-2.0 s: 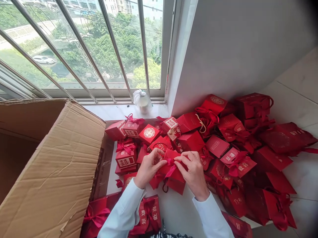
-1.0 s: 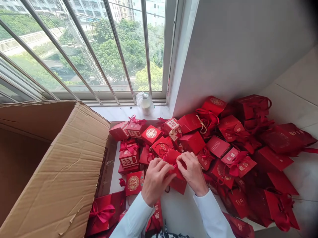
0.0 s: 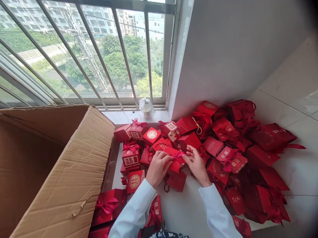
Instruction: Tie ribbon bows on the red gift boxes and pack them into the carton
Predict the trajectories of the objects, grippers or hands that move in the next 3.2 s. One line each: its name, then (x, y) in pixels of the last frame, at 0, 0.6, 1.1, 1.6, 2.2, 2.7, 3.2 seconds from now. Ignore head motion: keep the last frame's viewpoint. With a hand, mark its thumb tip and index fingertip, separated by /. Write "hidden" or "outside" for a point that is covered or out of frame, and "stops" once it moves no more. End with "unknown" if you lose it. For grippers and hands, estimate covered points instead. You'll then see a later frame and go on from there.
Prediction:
red gift box with ribbon bow: (174, 160) (170, 161) (171, 172) (150, 199) hidden outside (57, 199)
left hand: (172, 161)/(175, 159) (159, 178)/(163, 174) outside/(151, 223) unknown
right hand: (183, 155)/(187, 146) (170, 171)/(177, 145) (170, 183)/(178, 152) (152, 211)/(152, 173) unknown

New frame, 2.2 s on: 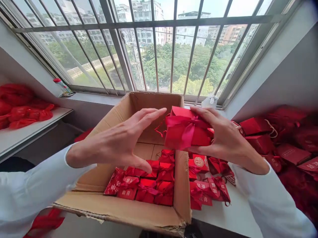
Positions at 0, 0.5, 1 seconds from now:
red gift box with ribbon bow: (187, 130) (153, 141) (154, 149)
left hand: (153, 170)/(167, 114) (153, 151)/(161, 120) (149, 154)/(158, 136)
right hand: (188, 146)/(188, 110) (154, 151)/(153, 126) (207, 172)/(205, 163)

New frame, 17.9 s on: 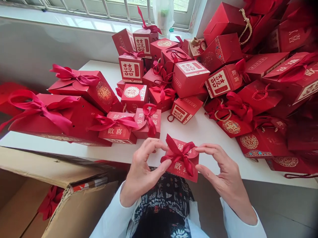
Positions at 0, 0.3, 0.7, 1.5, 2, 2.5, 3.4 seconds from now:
red gift box with gold characters and ribbon bow: (182, 159) (184, 158) (186, 155) (188, 155) (188, 154) (187, 157) (187, 153)
left hand: (170, 159)/(172, 151) (185, 154)/(188, 149) (190, 151)/(192, 143) (190, 153)/(188, 128) (181, 151)/(186, 133) (185, 151)/(185, 144) (183, 158)/(172, 137)
right hand: (197, 162)/(196, 151) (190, 176)/(192, 154) (199, 152)/(195, 148) (194, 156)/(191, 151) (194, 154)/(193, 155) (194, 158)/(194, 153) (187, 169)/(197, 143)

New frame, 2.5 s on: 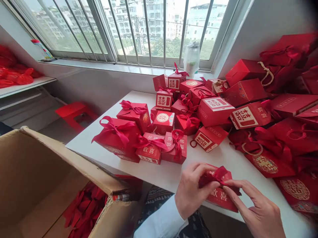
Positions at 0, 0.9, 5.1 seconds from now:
left hand: (217, 181)/(217, 173) (216, 188)/(202, 163) unknown
right hand: (227, 191)/(226, 186) (219, 203)/(230, 175) unknown

